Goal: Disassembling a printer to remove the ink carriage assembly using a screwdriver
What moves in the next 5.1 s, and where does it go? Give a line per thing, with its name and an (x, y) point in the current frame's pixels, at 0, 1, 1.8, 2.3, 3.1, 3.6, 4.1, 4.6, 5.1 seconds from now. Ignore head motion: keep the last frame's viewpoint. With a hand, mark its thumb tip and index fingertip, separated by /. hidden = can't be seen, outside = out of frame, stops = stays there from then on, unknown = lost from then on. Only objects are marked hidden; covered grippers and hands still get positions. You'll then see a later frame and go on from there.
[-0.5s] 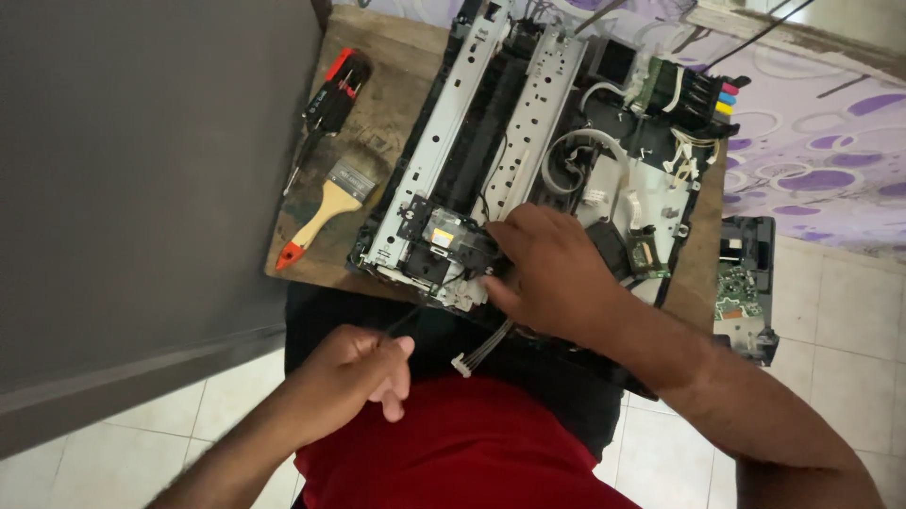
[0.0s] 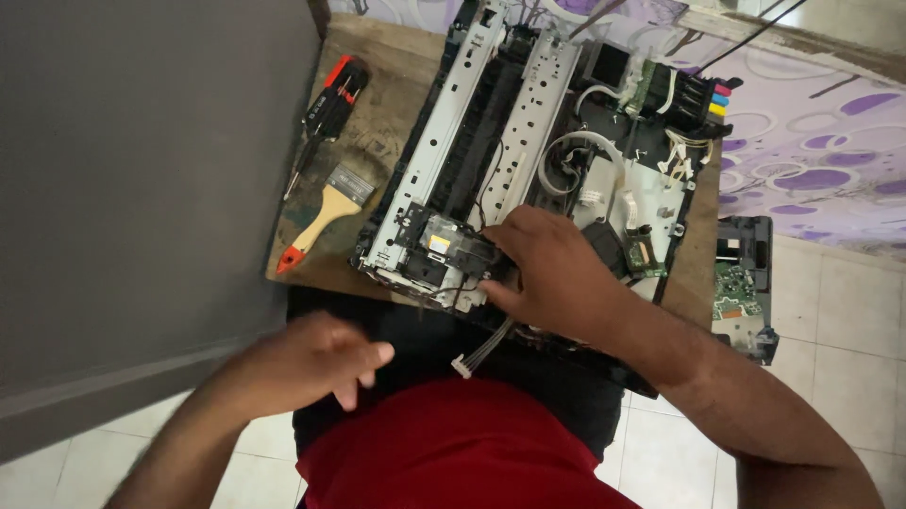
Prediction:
black carriage assembly with clear cover: (447, 242) (448, 246) (454, 253) (451, 253) (447, 251) (443, 254) (439, 252) stops
left hand: (389, 345)/(368, 388) (410, 233)/(393, 221) (418, 239)/(399, 233) (412, 244)/(397, 236) (407, 243)/(394, 233) (395, 237)/(393, 228) (384, 263)/(406, 208) (379, 263)/(411, 207) (380, 258)/(402, 216)
right hand: (485, 288)/(485, 236) (496, 298)/(489, 231) (496, 301)/(485, 228) (505, 294)/(499, 246) (498, 291)/(494, 250) (500, 294)/(499, 257) (497, 297)/(493, 257) stops

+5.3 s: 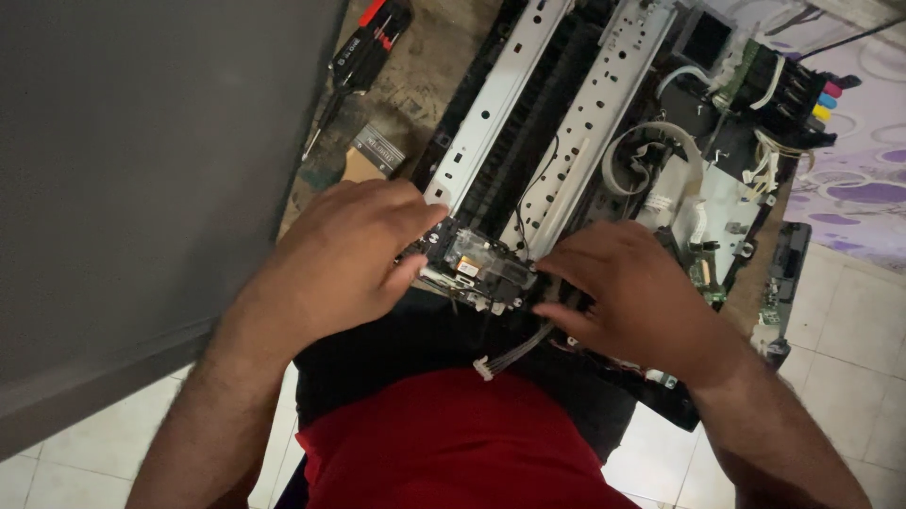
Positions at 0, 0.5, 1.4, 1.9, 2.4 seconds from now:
left hand: (415, 258)/(444, 208) (411, 258)/(444, 208) (425, 239)/(443, 208) stops
right hand: (535, 313)/(535, 268) (532, 316)/(536, 268) (535, 321)/(533, 249) (534, 259)/(532, 203) (551, 169)/(551, 161)

